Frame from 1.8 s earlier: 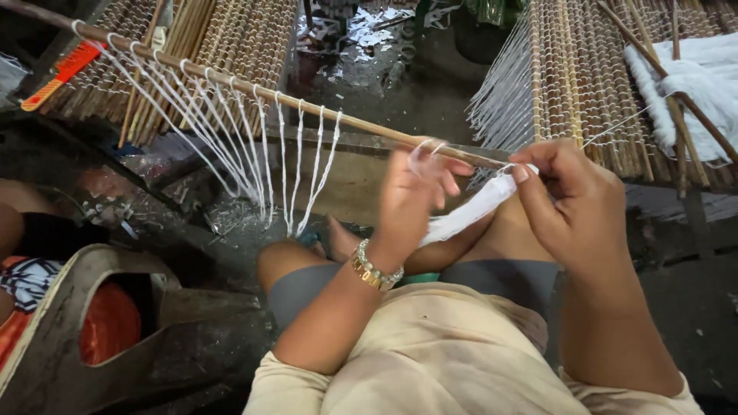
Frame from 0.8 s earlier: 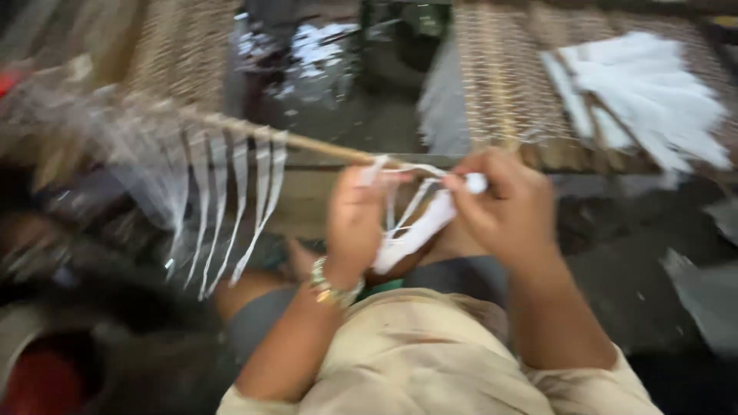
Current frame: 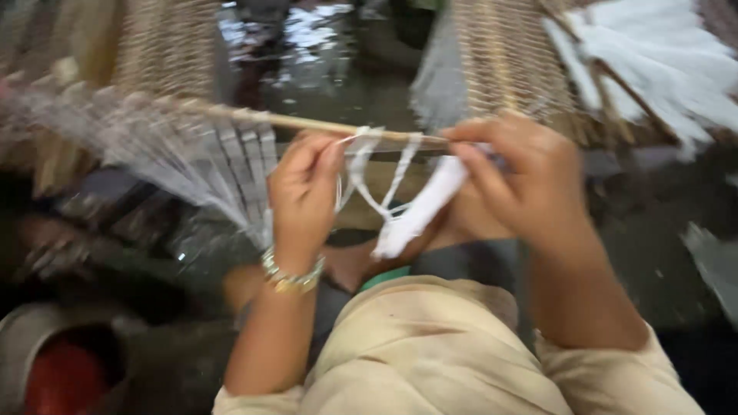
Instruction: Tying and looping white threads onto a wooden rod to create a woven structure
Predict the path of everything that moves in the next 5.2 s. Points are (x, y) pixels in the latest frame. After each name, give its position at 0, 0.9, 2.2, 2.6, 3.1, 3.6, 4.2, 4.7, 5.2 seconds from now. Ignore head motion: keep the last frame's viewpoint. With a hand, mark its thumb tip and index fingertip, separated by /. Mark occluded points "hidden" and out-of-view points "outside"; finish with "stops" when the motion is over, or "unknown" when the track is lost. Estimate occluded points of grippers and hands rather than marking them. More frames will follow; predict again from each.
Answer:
wooden rod strung with white threads: (225, 113) (220, 99) (181, 104) (185, 102) (182, 103) (165, 120) (150, 114) (126, 138) (68, 141)
bundle of white threads: (429, 202) (432, 175) (420, 177) (420, 167) (414, 181) (429, 176) (442, 146) (405, 180) (471, 232)
left hand: (335, 147)/(350, 147) (270, 130)/(286, 135) (363, 151)/(381, 149) (369, 151)/(383, 151) (380, 153)/(388, 150) (410, 171)/(413, 162) (410, 182)/(420, 166) (356, 156)/(372, 143) (226, 139)/(250, 127)
right hand: (458, 146)/(448, 138) (445, 133)/(440, 132) (433, 141)/(423, 134) (425, 149)/(426, 133) (429, 143)/(426, 135) (419, 156)/(423, 133) (417, 160)/(419, 133) (418, 162)/(407, 149) (533, 222)/(535, 212)

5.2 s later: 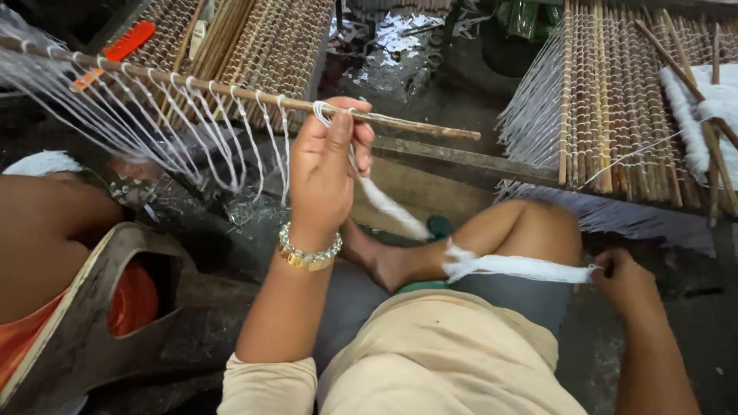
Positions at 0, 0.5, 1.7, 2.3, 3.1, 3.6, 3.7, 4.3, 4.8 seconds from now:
wooden rod strung with white threads: (225, 90) (266, 95) (297, 74) outside (444, 40) (356, 46) (344, 51) hidden hidden
bundle of white threads: (519, 267) (497, 274) stops
left hand: (346, 117)/(366, 112) (468, 171)/(486, 161) (458, 167)/(460, 178) (419, 202)/(426, 217) (425, 265)/(426, 268) (432, 268)/(431, 270) (431, 266)/(431, 269) (316, 192)/(318, 191) (219, 112)/(156, 83)
right hand: (595, 274)/(599, 264) (529, 197)/(520, 175) (550, 180)/(525, 153) (701, 37)/(695, 32) (508, 104)/(498, 86) (378, 124)/(379, 111) (352, 125)/(355, 109) (343, 119)/(340, 92) (451, 185)/(438, 168)

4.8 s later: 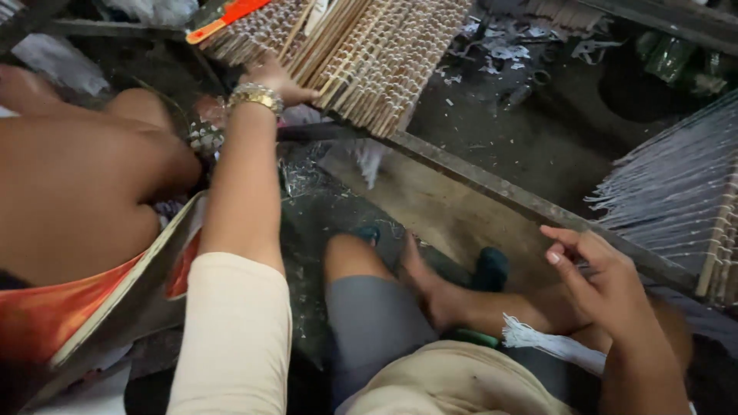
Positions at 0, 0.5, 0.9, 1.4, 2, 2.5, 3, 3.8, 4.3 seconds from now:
bundle of white threads: (556, 345) (556, 345) (556, 345) (556, 345) (556, 345) (556, 345) (556, 345) (481, 221) (481, 235)
bunch of bare wooden rods: (325, 37) (328, 36) (331, 31) (319, 26) (403, 50) outside outside outside outside
left hand: (319, 97)/(267, 52) (302, 100)/(277, 62) (293, 100)/(281, 68) (299, 75)/(272, 80) (397, 137)/(376, 138) (663, 410)/(682, 367) (630, 404)/(626, 401) (507, 216)/(521, 199) (501, 221)/(517, 212)
right hand: (554, 255)/(543, 230) (558, 266)/(542, 244) (551, 271)/(538, 242) (542, 267)/(529, 239) (520, 263)/(540, 212) outside outside unknown

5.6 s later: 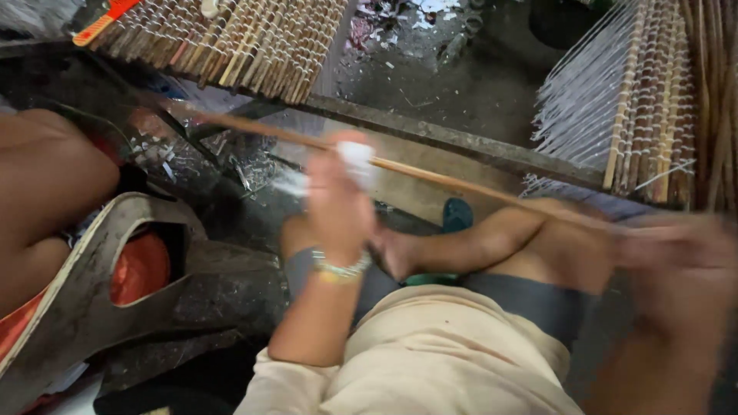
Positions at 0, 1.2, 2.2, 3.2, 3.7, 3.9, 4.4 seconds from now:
bundle of white threads: (352, 164) (486, 210) (480, 218) (508, 212) (499, 215) (497, 219) (485, 220)
single brown wooden rod: (421, 175) (428, 164) (420, 163) (424, 159) (429, 176) (432, 179) (462, 174)
left hand: (345, 154)/(341, 141) (466, 212)/(477, 207) (422, 188)/(435, 189) (497, 223)/(479, 209) (501, 228)/(489, 202) (483, 209)/(494, 206) (452, 193)/(453, 172)
right hand: (648, 246)/(666, 247) (505, 207)/(510, 190) (510, 196)/(498, 188) (537, 195)/(513, 182) (531, 195)/(513, 183) (516, 208)/(516, 191) (523, 198)/(513, 184)

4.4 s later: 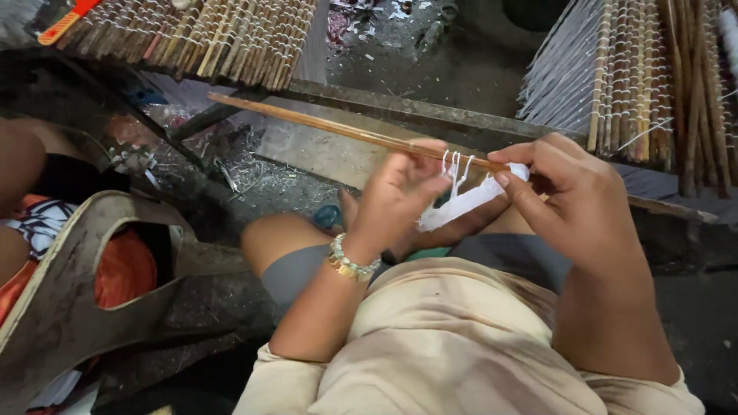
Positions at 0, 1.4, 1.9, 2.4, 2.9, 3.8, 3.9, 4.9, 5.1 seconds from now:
bundle of white threads: (470, 199) (481, 198) (521, 181) (521, 176) (480, 200) (507, 187) (493, 194) (497, 190) (499, 187)
single brown wooden rod: (444, 156) (446, 144) (472, 116) (484, 75) (403, 134) (414, 123) (406, 127) (396, 122) (391, 118)
left hand: (437, 176)/(436, 157) (324, 128)/(332, 131) (339, 127)/(355, 144) (422, 171)/(427, 171) (473, 168)/(475, 160) (486, 187)/(497, 182) (459, 170)/(475, 169) (492, 195)/(484, 177) (479, 180)/(486, 175)
right hand: (504, 174)/(494, 161) (530, 172)/(527, 167) (581, 143)/(585, 137) (576, 120)/(587, 113) (538, 162)/(517, 155) (508, 172)/(517, 165) (511, 169)/(523, 168) (518, 167)/(518, 166) (524, 166)/(517, 160)

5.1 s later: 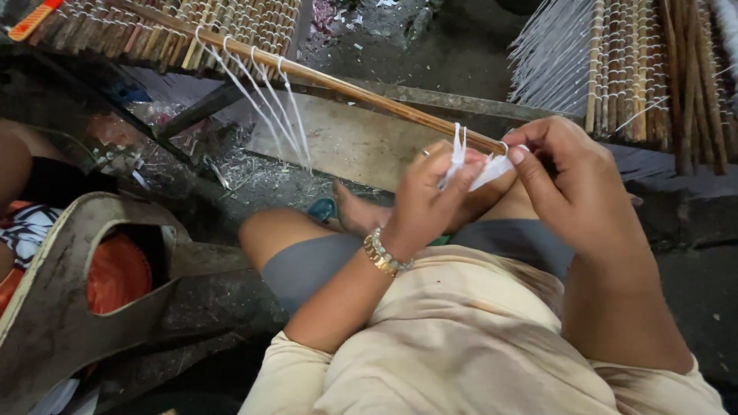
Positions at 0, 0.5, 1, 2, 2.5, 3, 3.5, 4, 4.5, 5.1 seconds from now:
bundle of white threads: (494, 171) (482, 188) (479, 180) (479, 180) (518, 158) (539, 141) (481, 187) (494, 165) (495, 168) (498, 160)
single brown wooden rod: (381, 104) (392, 113) (384, 94) (414, 110) (456, 88) (503, 21) (403, 106) (382, 96) (370, 99) (365, 96)
left hand: (473, 164)/(479, 160) (414, 141)/(426, 137) (435, 136)/(443, 148) (313, 109)/(328, 115) (340, 97)/(351, 111) (387, 169)/(381, 184) (444, 123)/(455, 108) (481, 156)/(476, 129) (500, 183)/(481, 165) (485, 163)/(457, 177)
right hand: (518, 148)/(510, 142) (522, 152)/(531, 149) (515, 149)/(520, 146) (533, 146)/(538, 141) (565, 121)/(571, 114) (632, 57)/(630, 65) (551, 140)/(531, 135) (519, 146)/(518, 142) (529, 143)/(511, 145) (510, 151)/(511, 141)

